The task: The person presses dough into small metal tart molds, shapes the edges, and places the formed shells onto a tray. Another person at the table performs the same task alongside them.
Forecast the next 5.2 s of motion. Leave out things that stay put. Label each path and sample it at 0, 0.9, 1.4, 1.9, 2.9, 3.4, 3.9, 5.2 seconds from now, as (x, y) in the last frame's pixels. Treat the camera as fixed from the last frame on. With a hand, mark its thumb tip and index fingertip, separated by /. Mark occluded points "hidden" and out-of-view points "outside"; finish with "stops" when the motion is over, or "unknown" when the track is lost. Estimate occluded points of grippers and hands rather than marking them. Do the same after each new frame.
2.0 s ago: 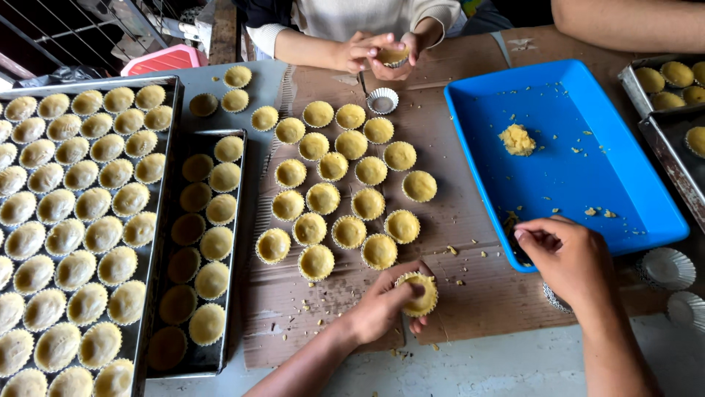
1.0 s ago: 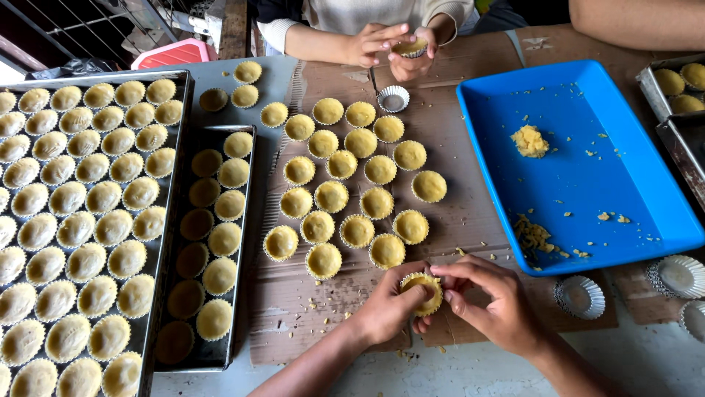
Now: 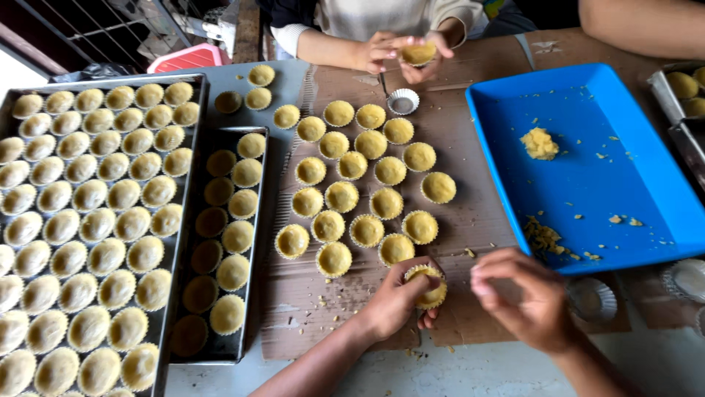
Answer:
left hand: (436, 283)/(434, 292) (435, 282)/(433, 285) (431, 282)/(431, 283) (440, 280)/(429, 288) (440, 298)/(436, 268) (441, 287)/(438, 294) (447, 273)/(442, 288) (449, 291)/(437, 287)
right hand: (480, 286)/(476, 285) (537, 243)/(537, 223) (544, 246)/(545, 210) (546, 249)/(552, 253) (448, 287)/(443, 289) (445, 312)/(438, 284) (443, 298)/(438, 282) (552, 241)/(546, 225)

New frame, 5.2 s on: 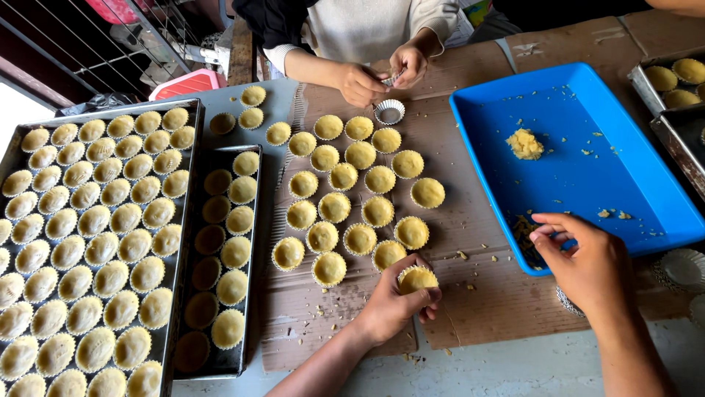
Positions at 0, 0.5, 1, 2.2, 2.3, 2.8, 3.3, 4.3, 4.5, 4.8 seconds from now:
dough-lined fluted tart mold: (418, 283) (427, 282) (425, 290) (426, 289) (424, 289) (435, 281) (440, 282) stops
left hand: (440, 292)/(429, 288) (429, 279)/(428, 265) (427, 275)/(430, 275) (426, 277)/(426, 278) (424, 280)/(429, 275) (434, 270)/(442, 272) (451, 322)/(445, 263) (451, 306)/(426, 286) (448, 309)/(423, 290) (446, 307)/(439, 276)
right hand: (539, 237)/(533, 221) (531, 236)/(530, 214) (524, 240)/(519, 218) (520, 241)/(520, 225) (520, 243)/(519, 226) (444, 280)/(443, 259) (448, 274)/(443, 263) (429, 281)/(437, 275) stops

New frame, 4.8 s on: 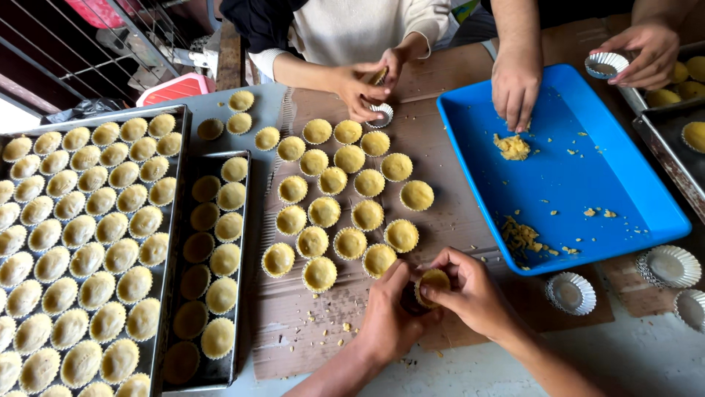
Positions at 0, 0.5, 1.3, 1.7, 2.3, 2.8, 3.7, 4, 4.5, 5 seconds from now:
left hand: (435, 311)/(427, 279) (443, 311)/(422, 289) (446, 309)/(424, 285) (449, 310)/(418, 290) (447, 309)/(416, 292) (445, 310)/(418, 292) (436, 310)/(419, 288) (440, 306)/(423, 279) (449, 304)/(425, 259) (455, 306)/(433, 253)
right hand: (419, 290)/(428, 278) (419, 284)/(427, 280) (424, 278)/(432, 280) (428, 279)/(439, 282) (427, 277)/(438, 282) (427, 277)/(436, 281) (419, 293)/(428, 278) (425, 286)/(429, 277) (429, 274)/(426, 272) (431, 272)/(439, 279)

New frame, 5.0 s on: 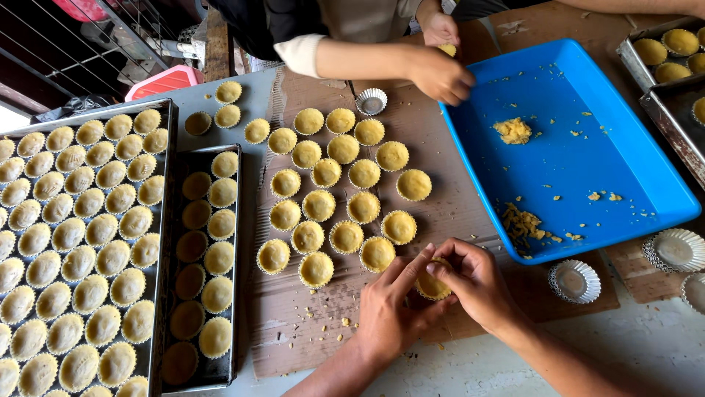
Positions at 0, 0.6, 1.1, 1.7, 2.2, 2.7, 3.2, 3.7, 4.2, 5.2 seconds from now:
dough-lined fluted tart mold: (434, 279) (429, 274) (349, 224) (266, 169) (251, 159) (253, 169) (259, 168) stops
fluted metal tart mold: (575, 281) (575, 281) (575, 281) (575, 281) (575, 281) (575, 281) (575, 281) (577, 290) (580, 300) (591, 281)
stack of empty metal tart molds: (575, 283) (575, 283) (575, 283) (575, 283) (575, 283) (575, 283) (575, 283) (580, 292) (586, 301) (591, 288)
left hand: (453, 300)/(429, 247) (447, 294)/(421, 255) (367, 242)/(334, 201) (281, 179)/(258, 162) (270, 172)/(245, 151) (264, 166)/(247, 159) (451, 283)/(435, 262) (580, 292)/(583, 292) (548, 314)/(562, 311) (573, 288)/(574, 293)
right hand: (428, 265)/(437, 272) (434, 272)/(425, 251) (420, 299)/(443, 230) (438, 273)/(458, 215) (445, 270)/(463, 214) (466, 258)/(485, 209) (553, 227)/(542, 209) (576, 213)/(569, 196) (540, 195)/(542, 173) (522, 167)/(534, 151)

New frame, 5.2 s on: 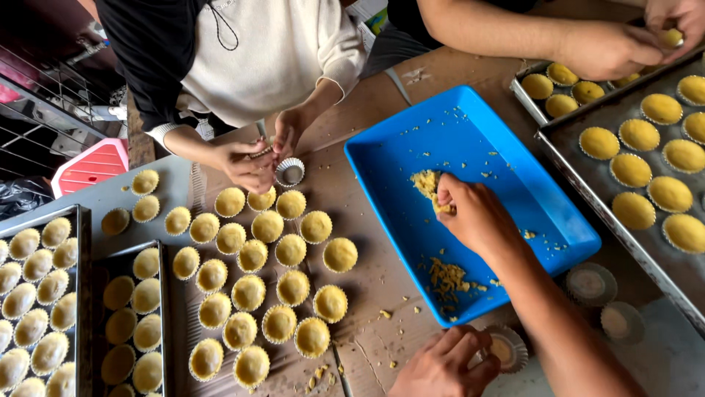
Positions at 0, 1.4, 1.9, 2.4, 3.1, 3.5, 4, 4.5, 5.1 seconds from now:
fluted metal tart mold: (499, 350) (360, 345) (360, 349) (355, 356) (356, 355) (350, 351) (293, 315) (315, 301) (308, 294)
stack of empty metal tart molds: (506, 350) (480, 355) stops
small piece of yellow dough: (443, 204) (427, 189) (444, 214) (452, 241) (440, 248) (432, 252) (323, 286) (312, 299) (304, 292)
left hand: (488, 355)/(490, 360) (349, 366)/(355, 365) (349, 371)/(352, 367) (347, 378)/(348, 376) (352, 376)/(352, 370) (344, 372)/(342, 372) (284, 334)/(291, 330) (285, 337)/(289, 334) (300, 300)/(308, 290)
right hand: (440, 218)/(445, 205) (422, 198)/(447, 203) (441, 209)/(440, 208) (448, 251)/(440, 229) (435, 261)/(422, 252) (429, 258)/(424, 244) (330, 304)/(318, 271) (332, 313)/(324, 257) (315, 297)/(304, 259)

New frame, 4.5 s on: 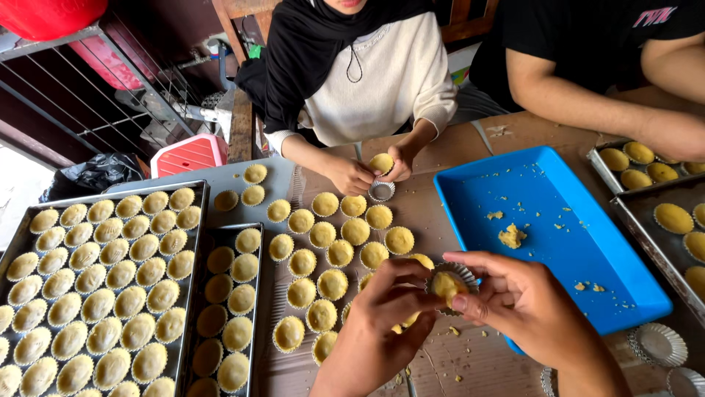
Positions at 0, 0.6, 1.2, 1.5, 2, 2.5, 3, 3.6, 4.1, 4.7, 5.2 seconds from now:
fluted metal tart mold: (451, 288) (429, 286) (438, 299) (436, 310) (436, 307) (419, 342) (421, 344) (416, 344) (415, 341) (413, 341) (406, 341)
small piece of yellow dough: (446, 287) (425, 284) (438, 300) (436, 312) (436, 309) (419, 342) (421, 344) (416, 344) (415, 341) (413, 341) (406, 341)
left hand: (432, 308)/(447, 302) (430, 287)/(433, 282) (439, 288)/(429, 309) (438, 295)/(423, 321) (434, 287)/(414, 315) (416, 336)/(414, 336) (421, 343)/(412, 340) (404, 338)/(407, 333) (404, 338)/(407, 331) (401, 338)/(403, 334) (397, 335)/(398, 331)
right hand: (453, 304)/(441, 260) (433, 290)/(419, 260) (435, 287)/(425, 289) (431, 294)/(429, 306) (428, 288)/(435, 302) (418, 330)/(417, 339) (420, 336)/(428, 341) (426, 344)/(419, 333) (433, 337)/(422, 325) (429, 335)/(422, 328) (431, 343)/(422, 341)

